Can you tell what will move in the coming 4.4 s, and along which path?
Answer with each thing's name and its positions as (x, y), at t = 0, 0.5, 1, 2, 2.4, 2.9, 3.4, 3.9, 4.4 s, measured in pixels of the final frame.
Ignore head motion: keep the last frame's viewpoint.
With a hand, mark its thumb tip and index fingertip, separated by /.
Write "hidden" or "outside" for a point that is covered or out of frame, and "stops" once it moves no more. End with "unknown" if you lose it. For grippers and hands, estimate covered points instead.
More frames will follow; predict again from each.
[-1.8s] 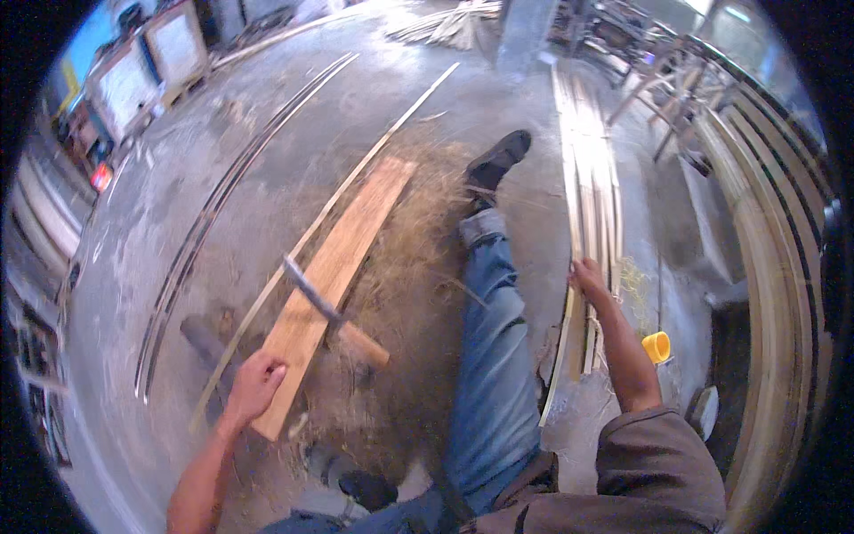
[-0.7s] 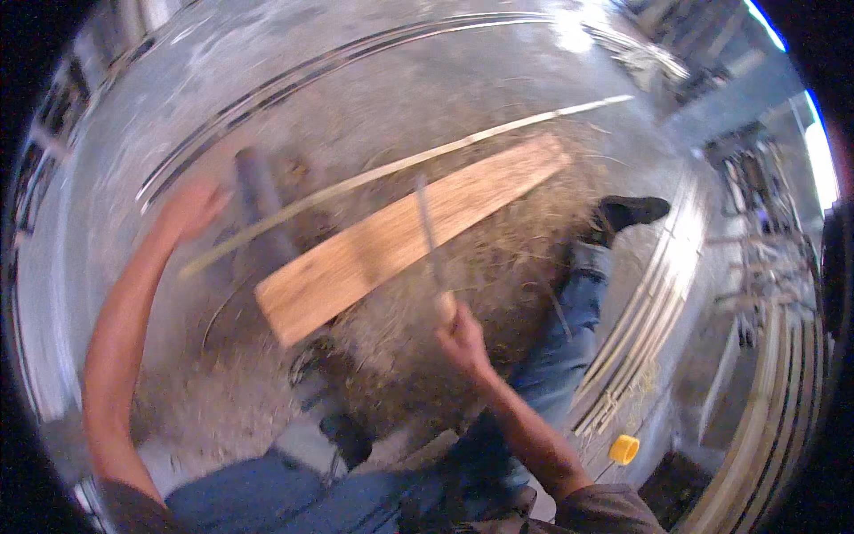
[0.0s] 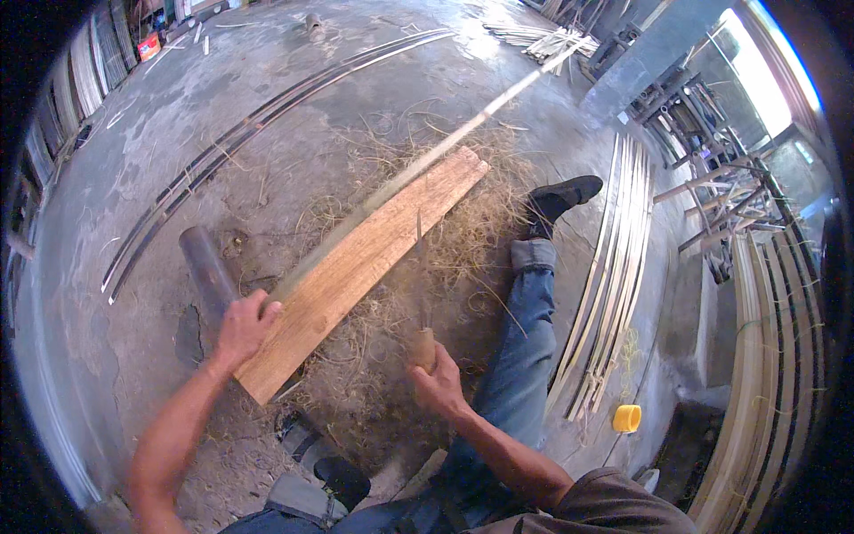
large knife with wooden handle: (423, 296) (394, 324) (302, 324) (330, 320) (272, 434) (327, 323) (316, 354) (324, 324) (311, 341)
long greenish bamboo strip: (414, 170) (404, 229) (424, 213) (439, 226) (439, 229) (432, 228) (438, 227) (459, 217) (443, 229)
left hand: (277, 306)/(262, 307) (339, 352)/(332, 324) (362, 265)/(355, 261) (394, 260)/(383, 259) (391, 260)/(385, 258) (380, 264)/(378, 261) (384, 258)/(380, 255) (401, 251)/(394, 252) (386, 263)/(381, 259)
right hand: (410, 368)/(423, 343) (407, 368)/(407, 355) (341, 396)/(338, 391) (369, 369)/(367, 346) (331, 416)/(342, 418) (364, 375)/(363, 362) (344, 406)/(342, 409) (350, 336)/(355, 341) (342, 378)/(350, 383)

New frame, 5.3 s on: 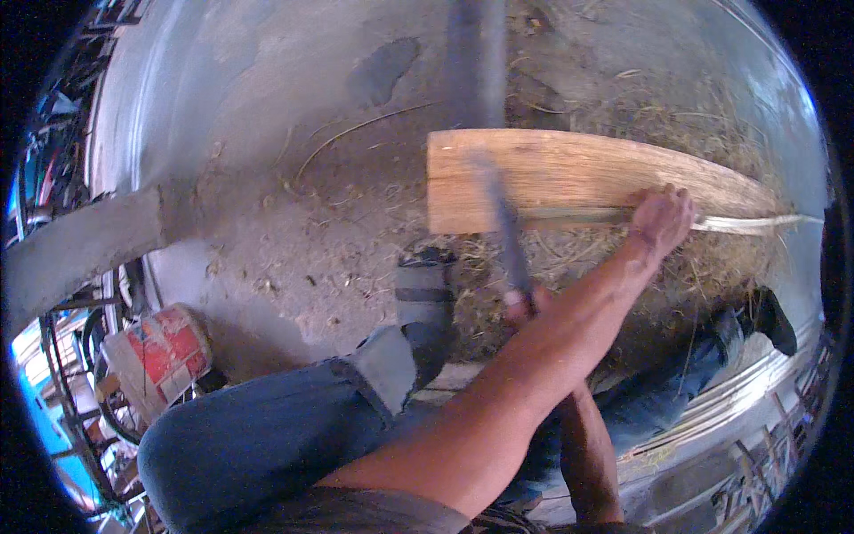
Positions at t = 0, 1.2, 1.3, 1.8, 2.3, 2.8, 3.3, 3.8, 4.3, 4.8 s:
large knife with wooden handle: (511, 251) (541, 257) (496, 274) (568, 247) (546, 243) (534, 246) (494, 264) (566, 240) (555, 246) (517, 248)
right hand: (523, 290)/(523, 309) (520, 300)/(520, 309) (519, 298)/(519, 307) (539, 291)/(539, 299) (523, 292)/(523, 297) (534, 283)/(533, 280) (510, 300)/(519, 305) (526, 292)/(530, 280) (527, 293)/(532, 277) (551, 301)/(551, 282)

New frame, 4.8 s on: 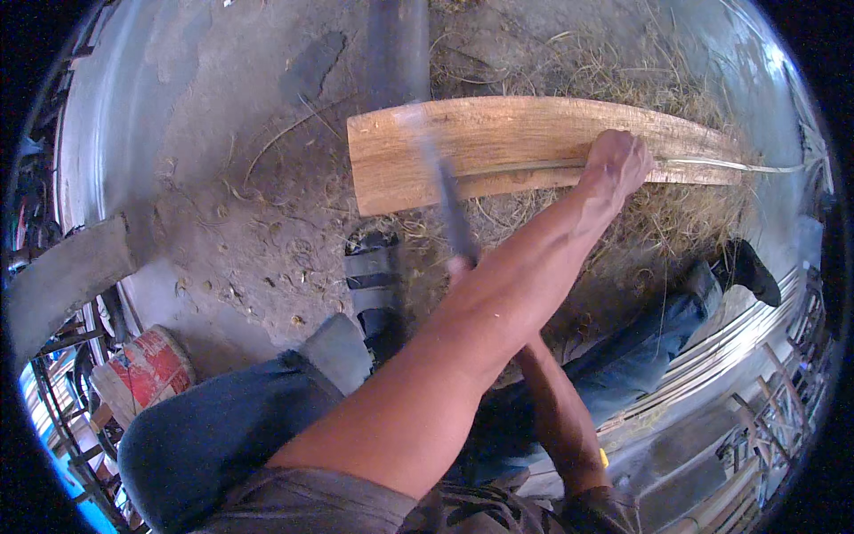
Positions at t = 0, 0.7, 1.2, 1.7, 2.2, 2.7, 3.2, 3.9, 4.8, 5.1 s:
large knife with wooden handle: (455, 224) (514, 185) (383, 248) (396, 256) (506, 208) (524, 195) (503, 213) (524, 198) (477, 212) (476, 208)
long greenish bamboo strip: (669, 162) (660, 147) (652, 132) (655, 146) (657, 151) (646, 144) (656, 150) (656, 146) (658, 155) (657, 154)
left hand: (633, 168)/(625, 170) (630, 150)/(616, 150) (633, 149)/(621, 146) (636, 167)/(614, 149) (631, 161)/(608, 146) (634, 163)/(609, 147) (642, 165)/(620, 151) (630, 158)/(617, 154) (633, 168)/(609, 152) (633, 161)/(612, 147)
right hand: (497, 271)/(497, 252) (506, 263)/(508, 241) (426, 289)/(434, 261) (454, 271)/(452, 258) (501, 254)/(500, 238) (477, 261)/(476, 239) (481, 264)/(484, 243) (494, 258)/(496, 239) (489, 250)/(487, 232) (479, 247)/(478, 229)

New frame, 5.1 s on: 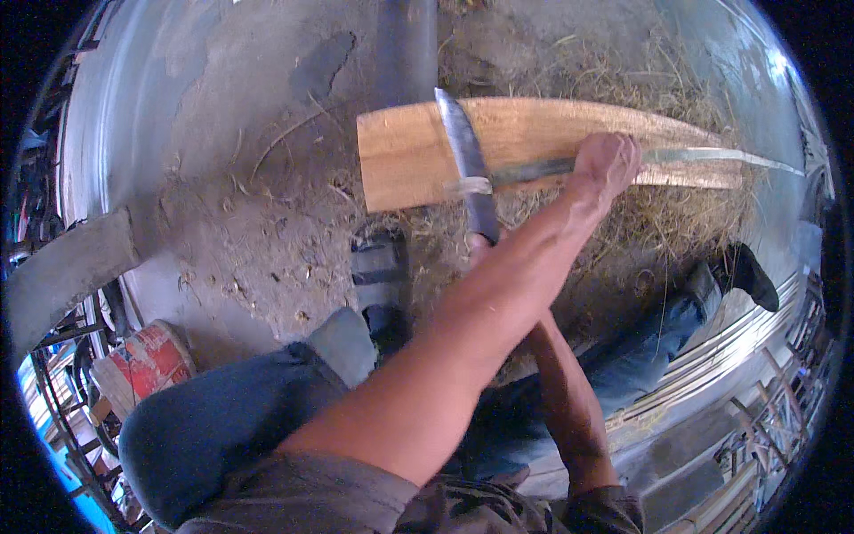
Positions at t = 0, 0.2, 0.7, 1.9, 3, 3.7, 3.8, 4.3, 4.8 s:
large knife with wooden handle: (479, 207) (454, 213) (417, 252) (512, 236) (591, 219) (544, 226) (535, 223) (653, 217) (489, 240)
long greenish bamboo strip: (659, 156) (651, 147) (657, 147) (647, 155) (645, 161) (631, 155) (642, 155) (634, 167) (626, 161)
left hand: (635, 163)/(614, 148) (630, 160)/(622, 156) (632, 163)/(614, 161) (381, 168)/(382, 137) (421, 223)/(419, 235) (418, 233)/(411, 246) (417, 230)/(410, 243) (392, 246)/(388, 261) (394, 247)/(386, 258)
right hand: (482, 245)/(481, 228) (468, 247)/(467, 229) (459, 266)/(459, 248) (497, 289)/(505, 255) (563, 273)/(579, 263) (549, 272)/(555, 271) (540, 274)/(545, 274) (610, 251)/(616, 252) (526, 287)/(533, 282)

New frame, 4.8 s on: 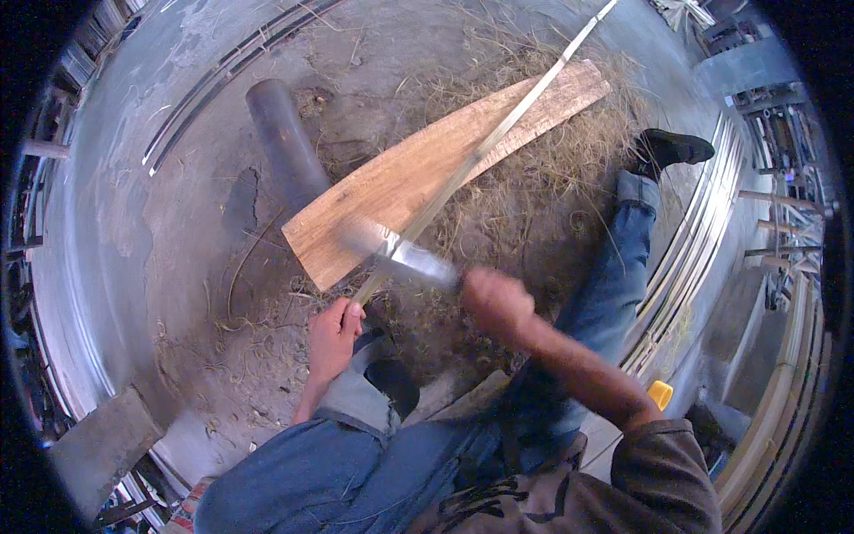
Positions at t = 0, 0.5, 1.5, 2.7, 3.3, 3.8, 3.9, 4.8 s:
large knife with wooden handle: (434, 268) (478, 207) (489, 211) (453, 224) (400, 293) (414, 276) (406, 284) (423, 269)
long greenish bamboo strip: (490, 142) (487, 137) (507, 138) (471, 142) (476, 143) (475, 145) (482, 144) (487, 150)
left hand: (359, 306)/(359, 320) (351, 306)/(354, 319) (371, 297)/(372, 308) (362, 293)/(374, 304) (377, 296)/(381, 312) (376, 292)/(380, 307) (383, 291)/(386, 306) (390, 293)/(395, 311)
right hand: (483, 287)/(488, 280) (515, 234)/(523, 230) (502, 255)/(503, 251) (467, 284)/(480, 264) (462, 298)/(469, 293) (453, 305)/(460, 300) (451, 313)/(457, 306) (457, 303)/(463, 296)

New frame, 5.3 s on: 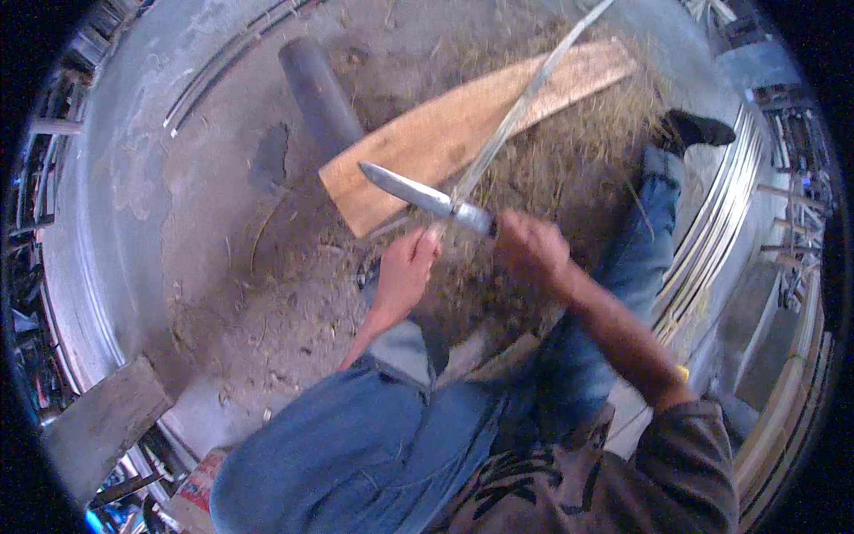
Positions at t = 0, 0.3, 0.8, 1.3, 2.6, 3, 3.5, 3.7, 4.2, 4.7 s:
large knife with wooden handle: (462, 214) (451, 215) (441, 225) (450, 216) (464, 203) (442, 249) (441, 235) (452, 233) (455, 223) (451, 235)
long greenish bamboo strip: (524, 100) (521, 94) (517, 93) (522, 91) (500, 106) (503, 105) (498, 106) (512, 107) stops
left hand: (427, 233)/(430, 255) (421, 233)/(423, 256) (424, 219)/(431, 237) (428, 229)/(433, 248) (397, 261)/(401, 281) (384, 274)/(390, 297) (396, 261)/(402, 280) (401, 262)/(402, 286) (411, 260)/(409, 285) (410, 263)/(407, 288)
right hand: (507, 237)/(512, 235) (496, 243)/(500, 247) (489, 247)/(496, 238) (501, 249)/(504, 249) (512, 223)/(515, 219) (499, 248)/(504, 247) (494, 242)/(499, 239) (511, 240)/(511, 232) (513, 230)/(517, 227) (518, 218)/(522, 217)

